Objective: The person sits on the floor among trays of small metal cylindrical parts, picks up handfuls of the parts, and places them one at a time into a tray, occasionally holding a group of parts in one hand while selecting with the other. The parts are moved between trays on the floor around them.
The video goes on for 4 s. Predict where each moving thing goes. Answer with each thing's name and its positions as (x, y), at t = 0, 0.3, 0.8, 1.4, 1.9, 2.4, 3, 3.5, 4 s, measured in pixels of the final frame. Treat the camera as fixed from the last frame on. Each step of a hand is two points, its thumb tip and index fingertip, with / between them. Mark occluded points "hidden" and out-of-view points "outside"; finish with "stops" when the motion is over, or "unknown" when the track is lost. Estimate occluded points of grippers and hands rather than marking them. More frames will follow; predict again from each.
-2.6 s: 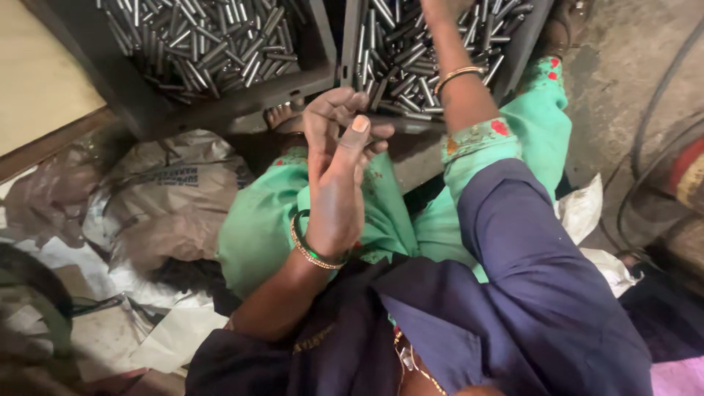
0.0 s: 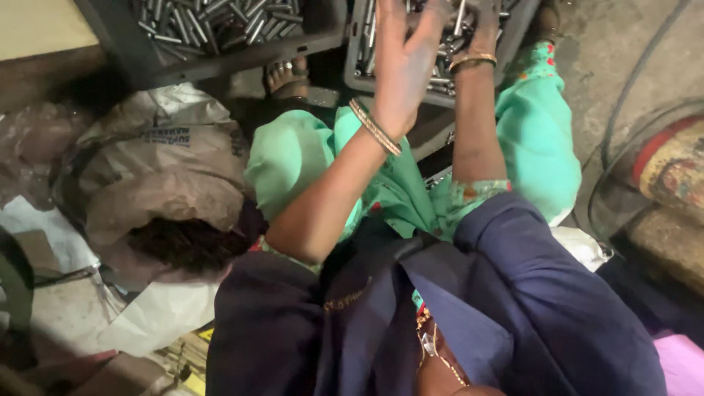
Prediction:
bunch of small steel cylinders: hidden (480, 45) (478, 49) (448, 120) (452, 142) (445, 164) (444, 164) (441, 159) (477, 168)
left hand: (437, 6)/outside (447, 1)/outside (444, 15)/(448, 3) (503, 75)/(494, 70) (427, 179)/(490, 103) (419, 189)/(480, 137) (419, 182)/(475, 139) (428, 190)/(469, 143) (418, 136)/(444, 87)

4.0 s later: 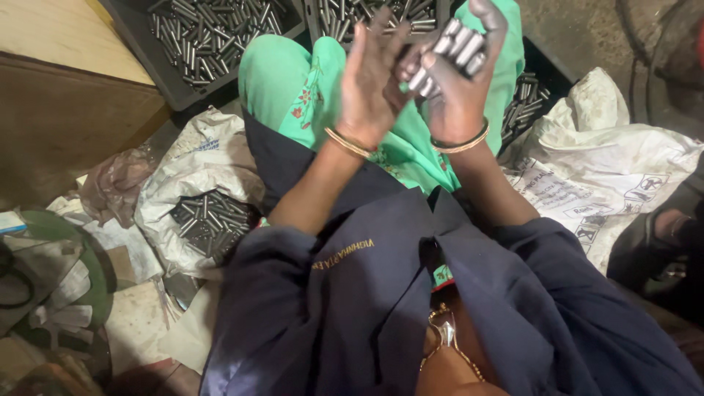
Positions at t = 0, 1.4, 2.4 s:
bunch of small steel cylinders: (449, 57) (445, 79) outside
left hand: (366, 34)/(393, 9) (367, 20)/outside outside
right hand: (422, 64)/(466, 13) (405, 74)/(477, 25) outside

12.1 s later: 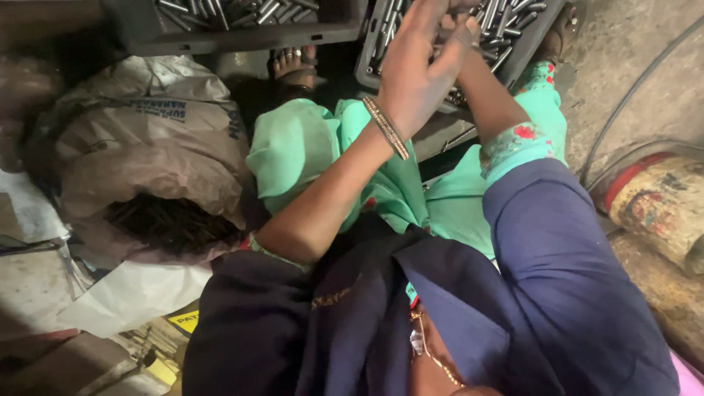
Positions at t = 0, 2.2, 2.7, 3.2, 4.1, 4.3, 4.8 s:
bunch of small steel cylinders: hidden (520, 47) (488, 90) (469, 77) (503, 65) (505, 62) (492, 57)
left hand: (470, 27)/outside (508, 77)/(521, 57) (534, 56)/(521, 52) (471, 23)/(466, 8) (483, 90)/(485, 68) (486, 82)/(478, 71) (488, 58)/(484, 48)
right hand: (427, 12)/outside (547, 21)/(538, 18) (471, 90)/(475, 59) (507, 44)/(484, 35) unknown

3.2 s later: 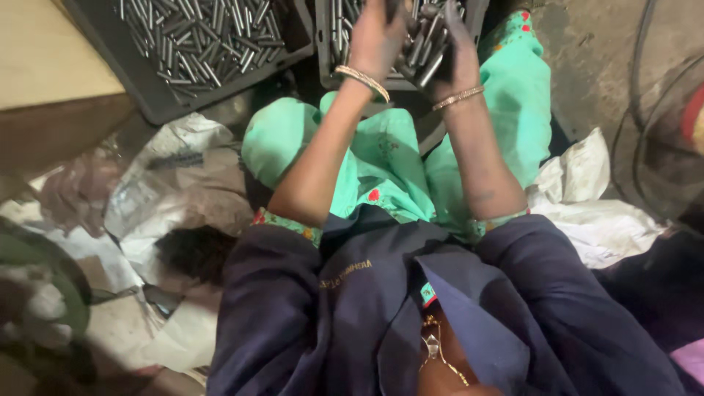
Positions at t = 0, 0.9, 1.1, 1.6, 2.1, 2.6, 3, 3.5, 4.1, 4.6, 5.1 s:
bunch of small steel cylinders: (426, 46) (451, 22) (451, 18) (435, 18) (461, 20) (469, 33) (468, 34) (433, 127) (692, 376) outside outside
left hand: outside (443, 53)/(435, 31) (441, 43)/(430, 37) (426, 19)/(418, 11) outside outside outside (355, 26)/outside (266, 7)/outside (272, 7)/outside (268, 9)/outside

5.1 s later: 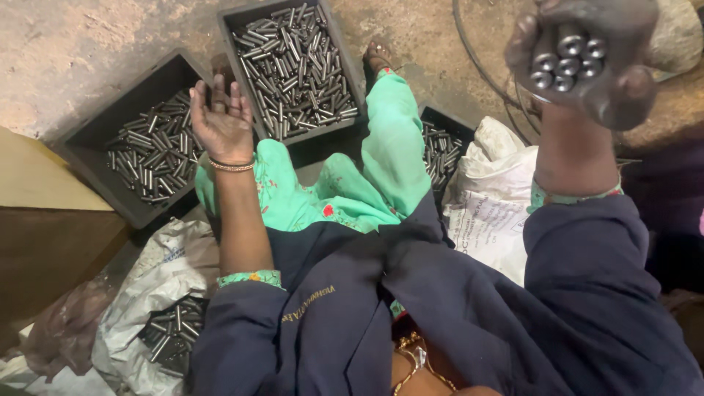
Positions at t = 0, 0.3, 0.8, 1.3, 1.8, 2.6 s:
bunch of small steel cylinders: (567, 62) (543, 47) (549, 54) (555, 34) (400, 95) (399, 90)
left hand: (189, 89)/(199, 80) (192, 91)/(200, 81) (195, 90)/(202, 79) (196, 84)/(214, 79) (201, 82)/(205, 75) (188, 76)/(202, 71)
right hand: (623, 65)/(567, 44) (597, 58)/(555, 46) (571, 76)/(569, 52) (557, 21)/outside (401, 62)/(404, 61) (395, 54)/(399, 62)

